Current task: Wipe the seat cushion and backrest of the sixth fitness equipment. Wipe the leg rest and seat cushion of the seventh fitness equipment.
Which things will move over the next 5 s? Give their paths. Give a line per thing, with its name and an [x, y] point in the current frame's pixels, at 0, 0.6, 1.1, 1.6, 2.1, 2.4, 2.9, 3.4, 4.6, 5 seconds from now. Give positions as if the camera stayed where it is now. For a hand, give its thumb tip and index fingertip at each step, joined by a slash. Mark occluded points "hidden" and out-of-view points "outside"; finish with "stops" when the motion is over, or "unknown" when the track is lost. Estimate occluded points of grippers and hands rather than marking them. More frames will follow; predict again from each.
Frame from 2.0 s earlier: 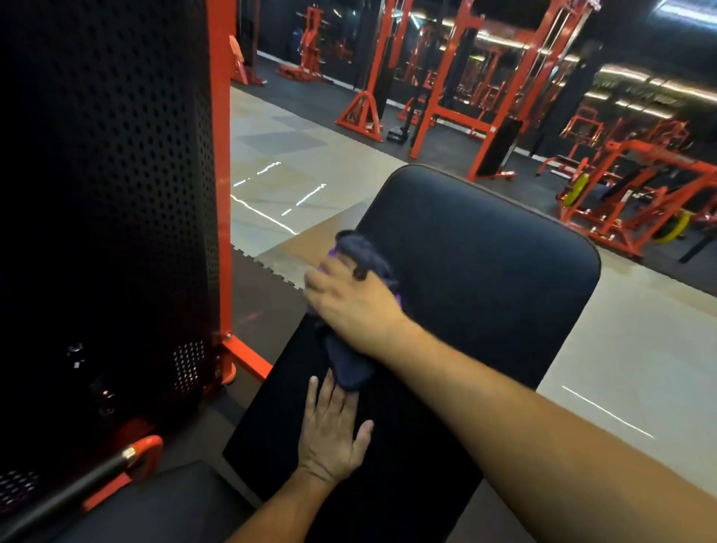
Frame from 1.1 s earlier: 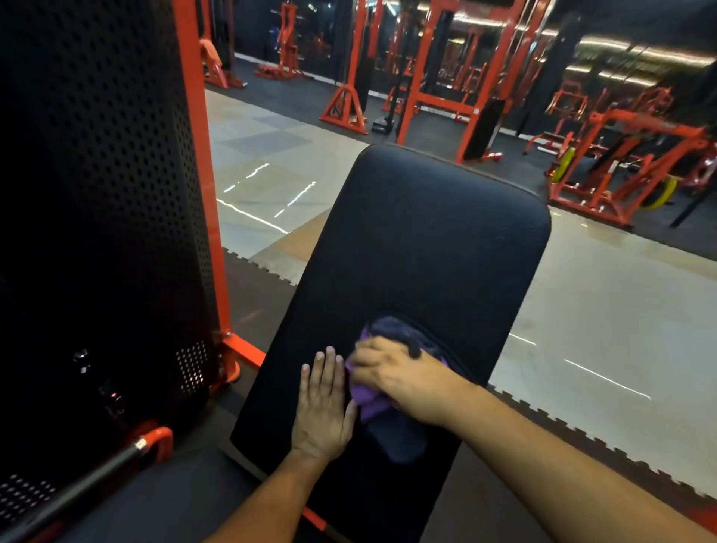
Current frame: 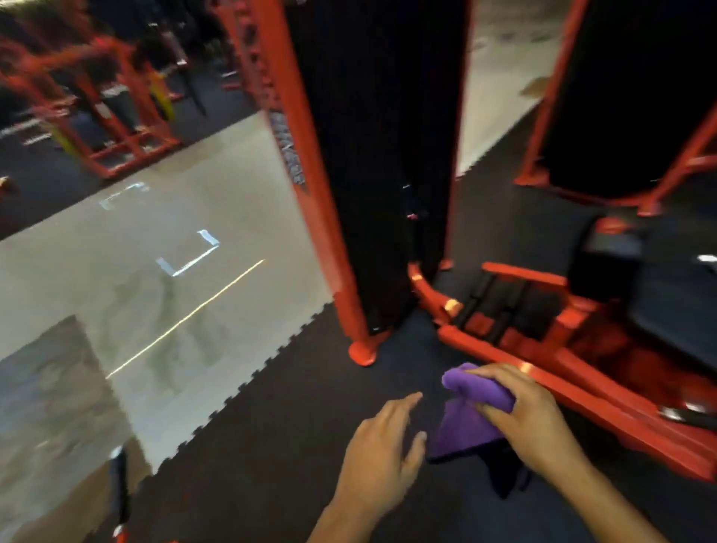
purple and dark grey cleaning cloth: [476, 423] outside hidden hidden hidden hidden hidden hidden hidden hidden
left hand: [424, 437]/[421, 396] [517, 515]/[536, 489] outside unknown
right hand: [483, 416]/[465, 381] outside unknown

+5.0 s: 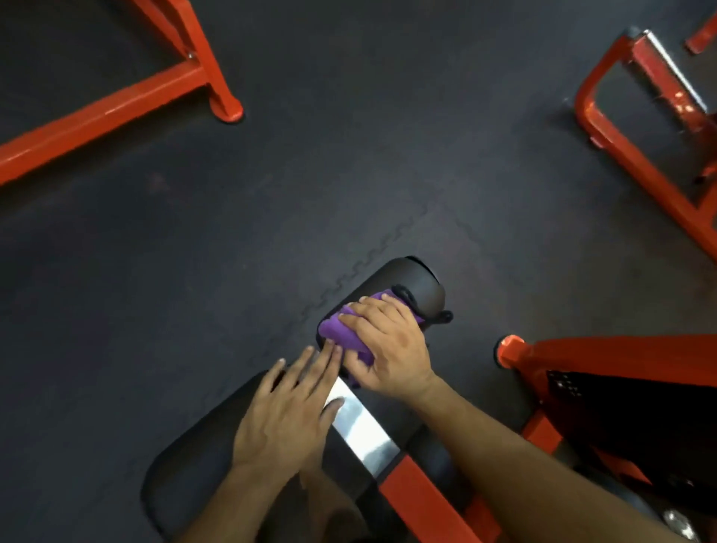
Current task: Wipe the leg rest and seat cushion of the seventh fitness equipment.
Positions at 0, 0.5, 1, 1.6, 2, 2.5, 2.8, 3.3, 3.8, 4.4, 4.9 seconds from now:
purple and dark grey cleaning cloth: [361, 327] [403, 308] [432, 310] [473, 346] [455, 349] [481, 339] [401, 373] [391, 379] [441, 322] [433, 333] [403, 332]
left hand: [340, 399]/[330, 349] [347, 406]/[333, 354] [354, 407]/[344, 356] [409, 361]/[387, 311] [403, 299]/[386, 271] [410, 310]/[408, 279] [400, 298]/[401, 274] [391, 293]/[388, 272] [413, 304]/[415, 272] [421, 310]/[420, 272] [431, 324]/[418, 268]
right hand: [350, 345]/[349, 315] [393, 306]/[398, 298] [429, 320]/[425, 295] [500, 324]/[509, 316] [477, 323]/[480, 322] [490, 320]/[499, 313] [405, 380]/[398, 349] [397, 376]/[396, 354] [433, 333]/[444, 317] [450, 316]/[453, 313] [421, 302]/[417, 300]

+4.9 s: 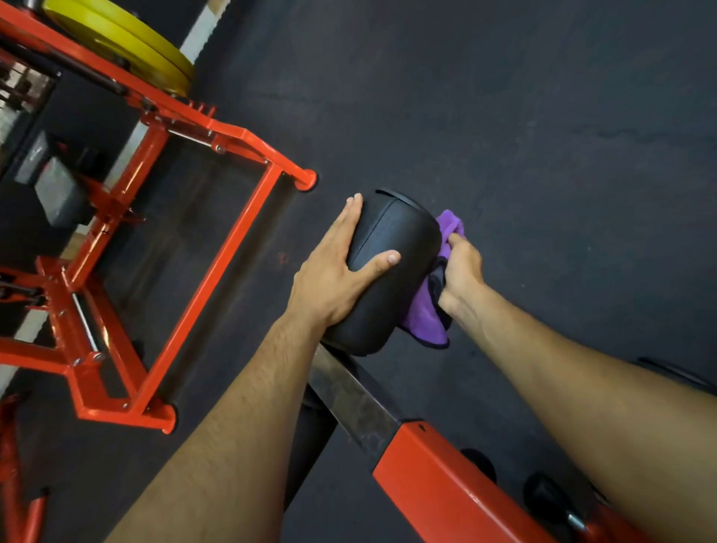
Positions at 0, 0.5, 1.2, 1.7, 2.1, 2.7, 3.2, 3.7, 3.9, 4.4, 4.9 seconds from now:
purple and dark grey cleaning cloth: [435, 282] [515, 374] [185, 442] [199, 403] [222, 449] [238, 423] [237, 426] outside outside [291, 484] [283, 537]
left hand: [392, 247]/[359, 194] [364, 270]/[319, 233] [198, 444]/[223, 450] [190, 480]/[206, 446] [197, 477]/[212, 444] [149, 464]/[180, 449] [200, 470]/[211, 439] [226, 534]/[227, 489] [184, 510]/[184, 473] [294, 501]/[255, 441] outside/[256, 495]
right hand: [443, 237]/[430, 236] [501, 286]/[484, 317] [174, 435]/[178, 407] [201, 402]/[224, 392] [222, 451]/[227, 431] [207, 403]/[208, 380] [191, 409]/[214, 381] [253, 512]/[242, 498] outside/[239, 474] [290, 437]/[281, 387] [265, 477]/[251, 433]

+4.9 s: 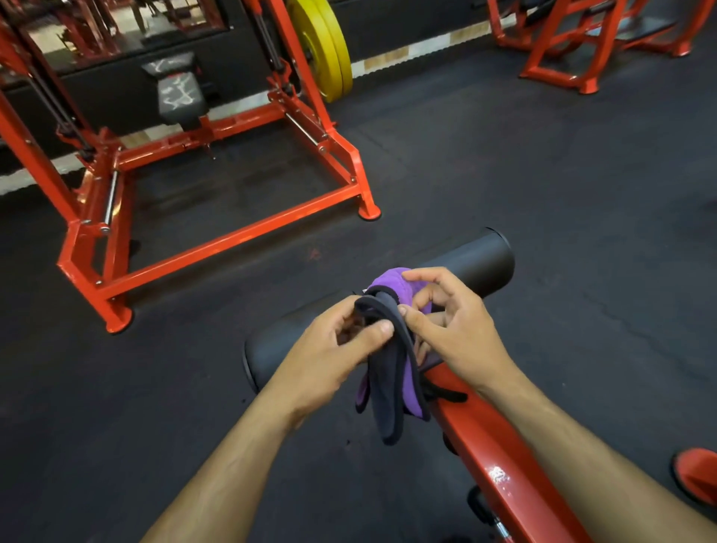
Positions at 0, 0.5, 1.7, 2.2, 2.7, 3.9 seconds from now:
purple and dark grey cleaning cloth: [394, 347] [392, 346] [330, 387] [338, 368] [292, 379] [387, 342]
left hand: [381, 321]/[393, 314] [384, 316]/[380, 305] [294, 343]/[299, 351] [326, 344]/[310, 359] [278, 280]/[303, 296] [273, 331]/[265, 316]
right hand: [399, 310]/[404, 283] [411, 297]/[394, 291] [395, 365]/[386, 343] [412, 315]/[425, 274] [339, 351]/[315, 372] [406, 256]/[403, 271]

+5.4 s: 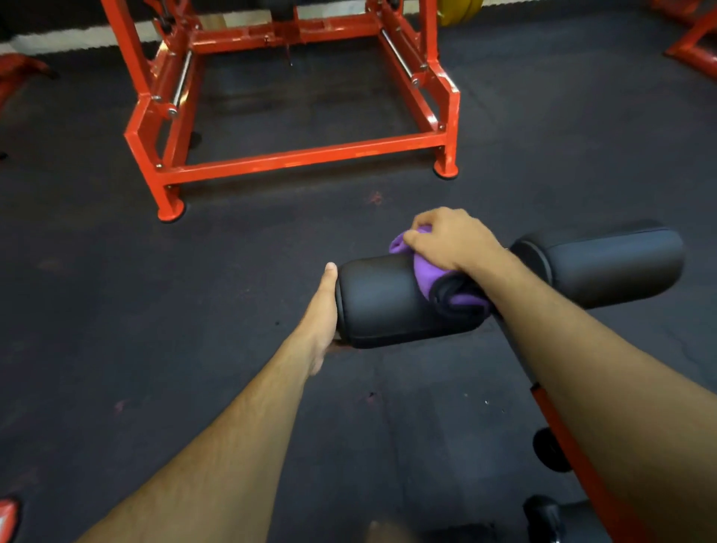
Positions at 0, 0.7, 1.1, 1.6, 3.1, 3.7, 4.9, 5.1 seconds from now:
purple and dark grey cleaning cloth: [443, 274] [389, 278] [449, 285] [404, 292] outside [627, 503] outside [562, 526]
left hand: [332, 263]/[360, 283] [334, 265]/[365, 280] [326, 264]/[359, 283] [328, 267]/[353, 271] outside/[707, 403] outside/[686, 410] [690, 434]/[622, 359] [687, 436]/[621, 360]
right hand: [408, 236]/[413, 244] [365, 235]/[369, 238] [446, 275]/[442, 259] [400, 326]/[391, 297] [660, 523]/[621, 482] [618, 523]/[592, 506] outside/[557, 535] [564, 523]/[540, 492]

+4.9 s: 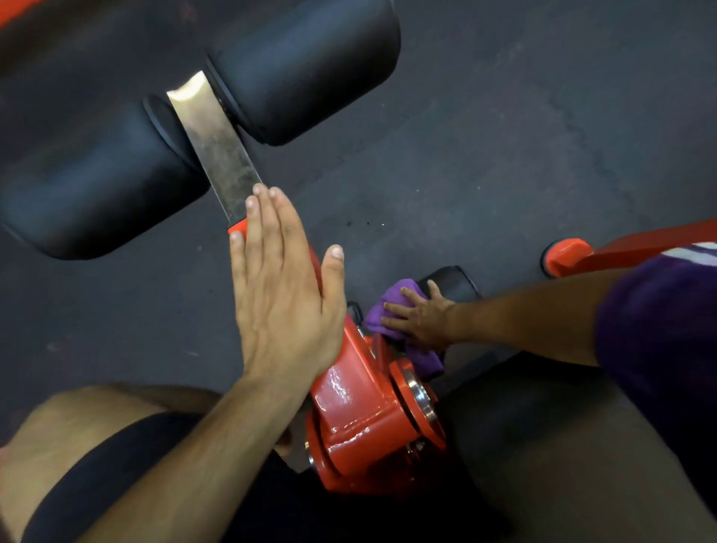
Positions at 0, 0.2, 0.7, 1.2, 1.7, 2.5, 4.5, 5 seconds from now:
purple and dark grey cleaning cloth: [403, 322] [395, 307] [416, 317] [416, 288] [424, 294] [493, 245] [395, 303] [511, 270]
right hand: [414, 341]/[384, 316] [393, 305]/[383, 288] [437, 325]/[394, 312] [440, 298]/[398, 276] [473, 310]/[410, 299] [507, 261]/[442, 254] [423, 311]/[382, 316] [550, 295]/[477, 275]

